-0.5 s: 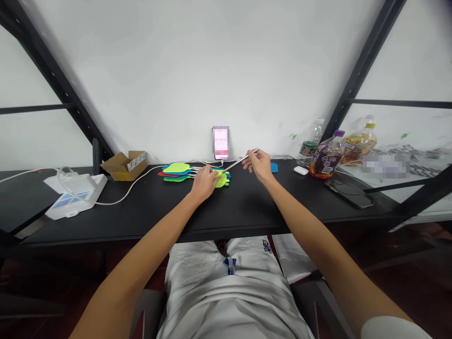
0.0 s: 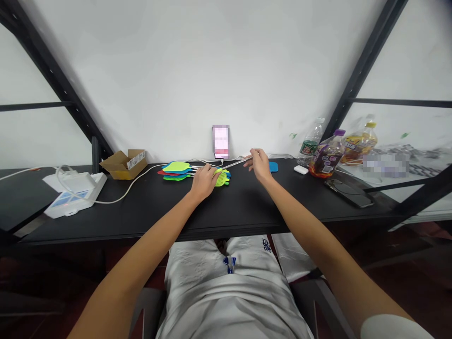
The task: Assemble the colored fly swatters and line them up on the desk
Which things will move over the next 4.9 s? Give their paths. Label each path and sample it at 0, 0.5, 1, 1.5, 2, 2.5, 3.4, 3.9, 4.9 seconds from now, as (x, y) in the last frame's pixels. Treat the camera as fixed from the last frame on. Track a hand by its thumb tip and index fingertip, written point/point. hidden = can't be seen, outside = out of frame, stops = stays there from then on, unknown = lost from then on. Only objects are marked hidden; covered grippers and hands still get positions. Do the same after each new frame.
metal swatter handle with lime-green grip: (232, 165) (227, 171) (210, 165) (210, 166) (212, 161) (210, 158) (219, 163) (219, 164) (227, 169)
lime-green mesh swatter head: (221, 178) (221, 178) (221, 178) (217, 177) (221, 176) (241, 152) (250, 141) (252, 142) (258, 148)
left hand: (220, 172)/(218, 173) (221, 175)/(219, 175) (207, 171)/(206, 173) (207, 174)/(204, 178) (212, 167)/(210, 172) (210, 166)/(210, 167) (214, 172)/(212, 177) (215, 172)/(213, 176) (223, 176)/(220, 179)
right hand: (251, 147)/(251, 153) (240, 153)/(238, 161) (231, 168)/(232, 170) (227, 182)/(227, 181) (227, 182)/(230, 174) (240, 160)/(241, 163) (248, 149)/(244, 156) (248, 148)/(245, 158) (232, 160)/(232, 165)

